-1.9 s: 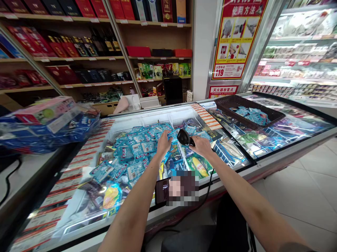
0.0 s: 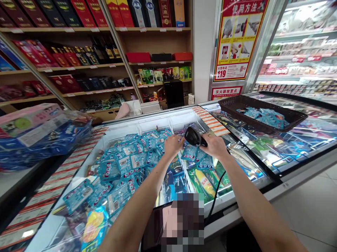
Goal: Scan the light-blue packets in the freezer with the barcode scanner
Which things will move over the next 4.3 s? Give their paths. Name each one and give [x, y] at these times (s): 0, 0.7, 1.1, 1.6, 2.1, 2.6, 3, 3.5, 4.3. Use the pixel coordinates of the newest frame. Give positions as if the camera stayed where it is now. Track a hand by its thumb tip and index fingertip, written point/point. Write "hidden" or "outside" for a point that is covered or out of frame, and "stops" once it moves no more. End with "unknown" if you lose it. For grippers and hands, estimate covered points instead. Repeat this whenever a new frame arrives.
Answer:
black barcode scanner: [194, 137] [193, 137] [188, 144] [187, 145] [187, 144] [187, 145] [187, 147] [187, 144] [191, 142]
light-blue packet: [180, 141] [176, 140] [172, 141] [172, 142] [173, 141] [172, 142] [172, 142] [173, 141] hidden
left hand: [185, 138]/[182, 139] [173, 144]/[170, 138] [169, 144]/[168, 137] [169, 144]/[169, 136] [170, 144]/[169, 137] [170, 144]/[170, 137] [169, 144]/[169, 137] [170, 144]/[170, 136] [165, 151]/[169, 147]
right hand: [201, 145]/[200, 137] [200, 146]/[200, 137] [197, 151]/[195, 143] [195, 152]/[193, 144] [196, 151]/[194, 143] [196, 152]/[194, 145] [196, 153]/[194, 146] [196, 152]/[195, 144] [198, 149]/[198, 141]

